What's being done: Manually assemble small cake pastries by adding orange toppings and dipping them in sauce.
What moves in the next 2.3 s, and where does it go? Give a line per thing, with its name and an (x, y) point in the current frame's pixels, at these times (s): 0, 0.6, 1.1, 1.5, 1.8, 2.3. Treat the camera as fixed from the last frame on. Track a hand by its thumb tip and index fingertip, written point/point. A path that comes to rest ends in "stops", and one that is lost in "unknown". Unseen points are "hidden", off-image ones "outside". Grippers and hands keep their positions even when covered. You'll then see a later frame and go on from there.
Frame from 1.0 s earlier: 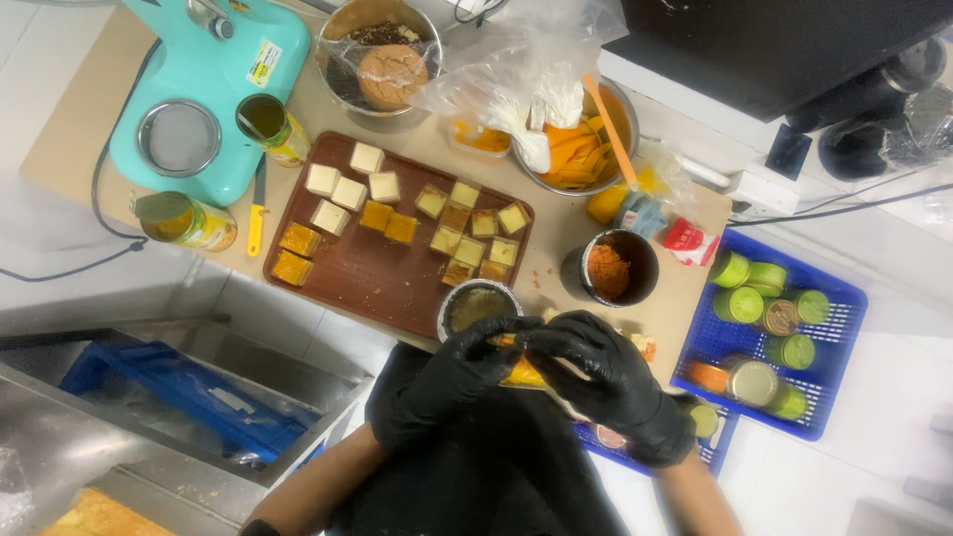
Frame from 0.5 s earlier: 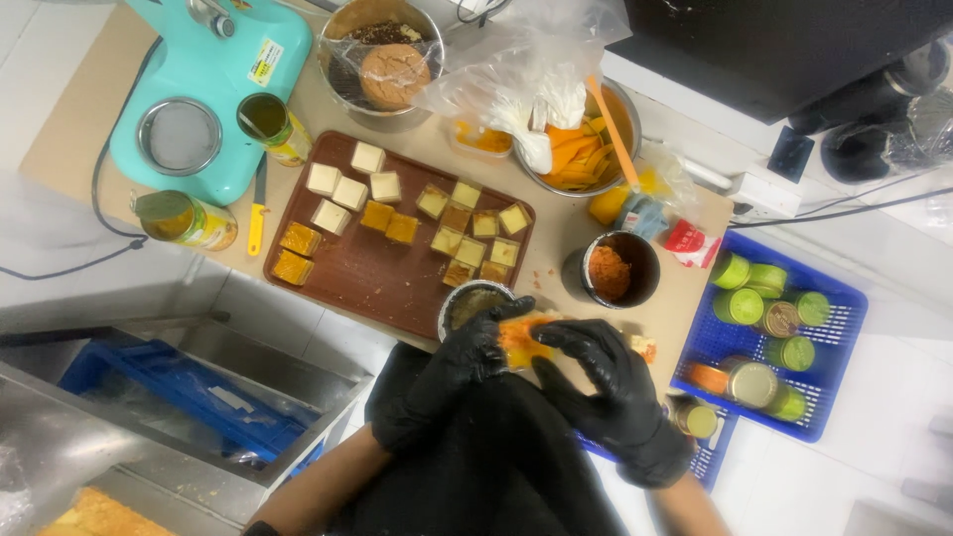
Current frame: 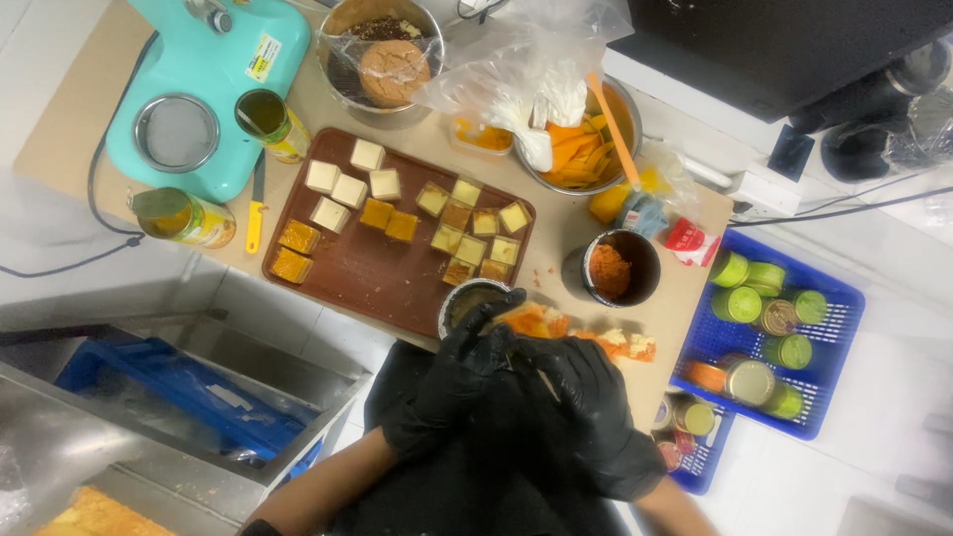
small square cake with orange topping: (520, 344) (517, 345) (519, 358) (522, 360) stops
left hand: (512, 345)/(523, 302) (497, 347)/(515, 313) (524, 373)/(538, 331) (504, 362)/(526, 324) (500, 361)/(523, 329) (519, 368)/(511, 332)
right hand: (521, 381)/(522, 342) (530, 380)/(535, 335) (538, 392)/(532, 346) (538, 360)/(550, 310) (539, 363)/(538, 322) (524, 358)/(530, 330)

